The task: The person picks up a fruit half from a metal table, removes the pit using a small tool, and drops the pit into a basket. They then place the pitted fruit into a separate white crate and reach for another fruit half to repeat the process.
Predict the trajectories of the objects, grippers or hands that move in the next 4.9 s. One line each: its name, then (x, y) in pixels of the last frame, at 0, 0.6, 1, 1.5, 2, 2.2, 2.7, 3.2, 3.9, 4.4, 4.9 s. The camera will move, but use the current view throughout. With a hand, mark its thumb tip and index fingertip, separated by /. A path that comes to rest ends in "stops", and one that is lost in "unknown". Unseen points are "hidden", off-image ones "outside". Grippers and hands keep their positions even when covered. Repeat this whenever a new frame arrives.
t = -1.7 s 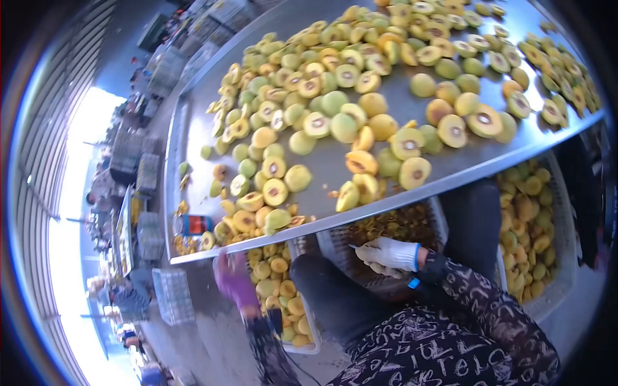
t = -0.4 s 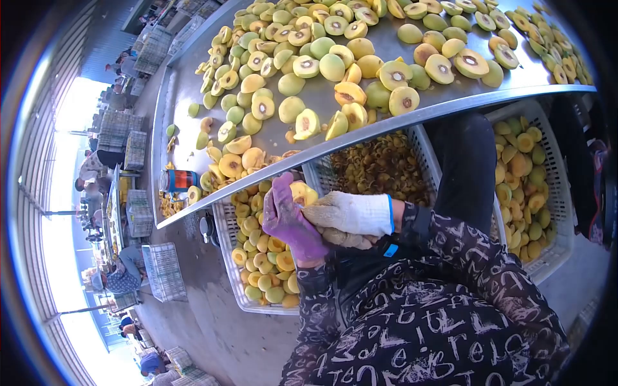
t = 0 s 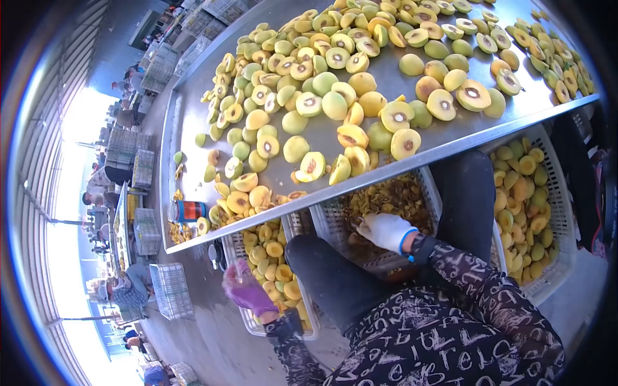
small metal pitting tool: (355, 226) (338, 223) (325, 228) (323, 245) (338, 256) (347, 241) (366, 208) (357, 223) (326, 246) (321, 243) (318, 260)
yellow-green peach half: (311, 166) (293, 188) (314, 229) (311, 243) (310, 249) (293, 256) hidden hidden hidden hidden hidden
orange-yellow peach half: (352, 136) (352, 136) (352, 136) (352, 136) (352, 136) (352, 136) (352, 136) (289, 160) (314, 257) (305, 249) (317, 247)
left hand: (241, 260)/(233, 260) (293, 185)/(298, 162) (274, 223)/(306, 206) (292, 250)/(298, 222) (269, 249)/(301, 229) (264, 264)/(288, 237) (331, 160)/(314, 140) (269, 156)/(289, 136) (259, 234)/(326, 230) (273, 278)/(288, 229) (295, 248)/(305, 232)
right hand: (355, 229)/(366, 245) (341, 228)/(350, 227) (324, 246)/(338, 240) (321, 251)/(334, 267) (346, 235)/(358, 254) (329, 248)/(339, 256) (368, 215)/(373, 205) (359, 236)/(371, 236) (328, 272)/(343, 252) (316, 258)/(331, 253) (329, 276)/(345, 285)

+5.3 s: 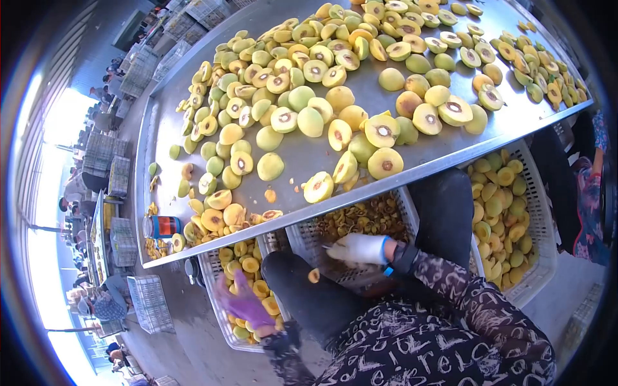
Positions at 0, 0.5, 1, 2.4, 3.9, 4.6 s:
small metal pitting tool: (327, 247) (343, 230) (303, 240) (320, 253) (296, 282) (300, 275)
pale yellow-green peach half: (319, 187) (303, 191) (290, 235) (258, 283) hidden hidden
greenish peach half: (270, 166) (270, 166) (270, 166) (270, 166) (290, 279) (291, 279)
left hand: (236, 272)/(225, 271) (307, 189)/(304, 175) (271, 227)/(283, 209) (245, 268)/(245, 264) (253, 270)/(287, 259) (253, 294)/(291, 259)
right hand: (328, 247)/(342, 259) (345, 240)/(354, 244) (305, 256)/(315, 254) (325, 252)/(338, 268) (310, 296)/(311, 279) (299, 290)/(318, 278)

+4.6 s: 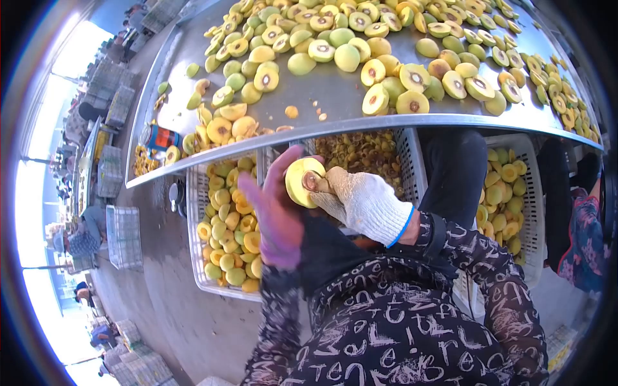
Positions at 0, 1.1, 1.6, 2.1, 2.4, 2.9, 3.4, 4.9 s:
small metal pitting tool: (316, 179) (338, 174) (354, 161) (354, 155) (353, 160) (340, 167) (339, 168) (377, 158)
golden peach half: (373, 72) (373, 72) (369, 70) (333, 150) (345, 158) (328, 169) (330, 165) hidden
left hand: (264, 177)/(310, 160) (225, 188)/(218, 189) (364, 75)/(373, 63) (289, 104)/(341, 125) (325, 127)/(352, 146) (297, 149)/(330, 137) (288, 143)/(341, 139) (376, 102)/(371, 73)
right hand: (312, 194)/(331, 191) (342, 171)/(351, 189) (359, 166)/(363, 176) (358, 175)/(370, 167) (355, 182)/(366, 173) (342, 187)/(354, 179) (339, 177)/(350, 184) (375, 166)/(381, 175)

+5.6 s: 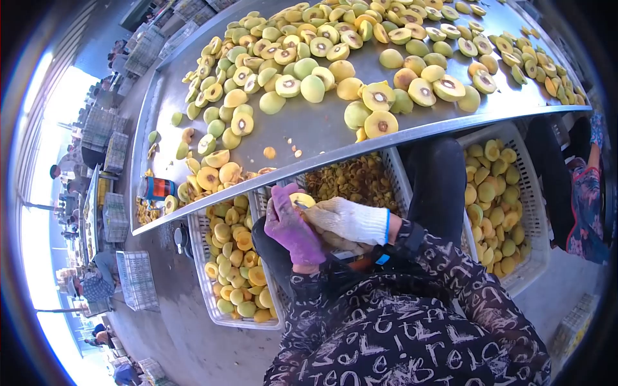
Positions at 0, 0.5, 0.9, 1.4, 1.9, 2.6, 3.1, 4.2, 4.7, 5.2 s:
small metal pitting tool: (303, 207) (303, 213) (315, 212) (330, 195) (305, 198) (301, 211) (307, 222) (330, 196) (353, 183) (305, 199)
yellow peach half: (301, 204) (300, 209) (277, 237) hidden hidden hidden hidden hidden hidden hidden
pale green peach half: (272, 102) (272, 102) (272, 102) (266, 94) (275, 181) (294, 210) (302, 216) hidden hidden hidden
large yellow-green peach half: (379, 96) (379, 96) (379, 96) (379, 96) (379, 96) (379, 96) (379, 96) (379, 96) (320, 110) (297, 201)
left hand: (275, 191)/(295, 187) (278, 198)/(288, 193) (273, 226)/(266, 221) (282, 110)/(268, 88) (242, 165)/(274, 154) (252, 207)/(288, 188) (286, 208)/(290, 197) (330, 136)/(326, 102) (313, 123)/(314, 104) (257, 188)/(287, 176)
right hand: (307, 211)/(313, 233) (305, 224)/(316, 226) (325, 211)/(337, 224) (331, 195)/(338, 205) (305, 209)/(318, 205) (302, 227)/(317, 221) (310, 227)/(326, 248) (337, 202)/(341, 210) (355, 194)/(361, 194) (307, 216)/(323, 210)

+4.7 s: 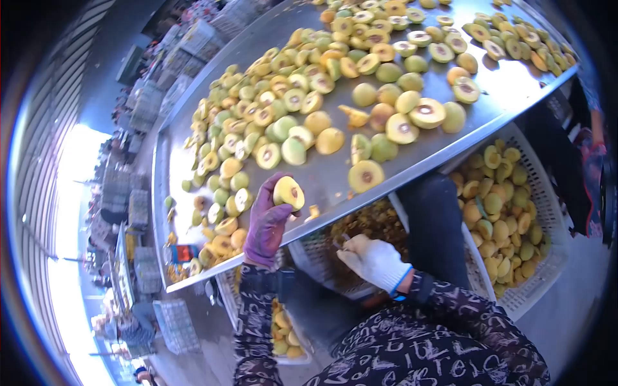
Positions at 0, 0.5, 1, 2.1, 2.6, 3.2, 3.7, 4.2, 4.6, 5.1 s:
small metal pitting tool: (341, 242) (296, 269) (298, 268) hidden hidden hidden hidden hidden hidden hidden
large yellow-green peach half: (289, 195) (284, 279) (285, 277) (287, 265) (279, 270) (309, 264) (259, 277) hidden hidden hidden
left hand: (287, 205)/(289, 179) (253, 267)/(276, 254) (262, 259)/(288, 254) (275, 250)/(288, 242) (277, 256)/(274, 253) (303, 255)/(307, 253) (247, 275)/(258, 270) (265, 247)/(258, 238) (203, 262)/(199, 264) (276, 98)/(258, 91)
right hand: (342, 254)/(351, 250) (299, 284)/(314, 275) (294, 279)/(310, 281) (293, 269)/(305, 281) (296, 284)/(311, 295) (324, 266)/(325, 273) (329, 226)/(328, 230) (384, 249)/(381, 249) (336, 223)/(331, 224) (325, 260)/(328, 261)

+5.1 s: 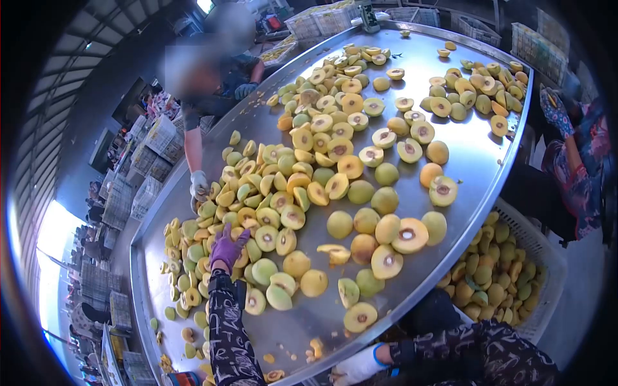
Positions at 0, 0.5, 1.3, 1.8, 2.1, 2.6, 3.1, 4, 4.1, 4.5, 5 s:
small metal pitting tool: hidden hidden hidden (429, 357) (354, 368) outside outside (338, 373) (324, 378) outside (347, 369)
bunch of peach halves: (247, 259) (297, 333) stops
orange peach half: (318, 193) (318, 193) (318, 193) (312, 246) (273, 358) outside outside hidden hidden hidden hidden
pale yellow peach half: hidden hidden hidden hidden hidden hidden hidden (233, 336) (244, 356) (239, 367) hidden
left hand: (247, 234)/(226, 224) (300, 249)/(289, 224) (276, 281)/(270, 266) (314, 246)/(304, 234) (238, 353)/(257, 331) outside/(289, 378) outside (222, 337)/(234, 321) (217, 360)/(235, 339) (246, 362)/(239, 355) (281, 325)/(282, 320)
right hand: outside outside outside/(356, 382) (425, 379)/(432, 365) (361, 379)/(367, 372) outside outside (340, 379)/(343, 372) outside/(338, 380) outside (348, 377)/(358, 372)

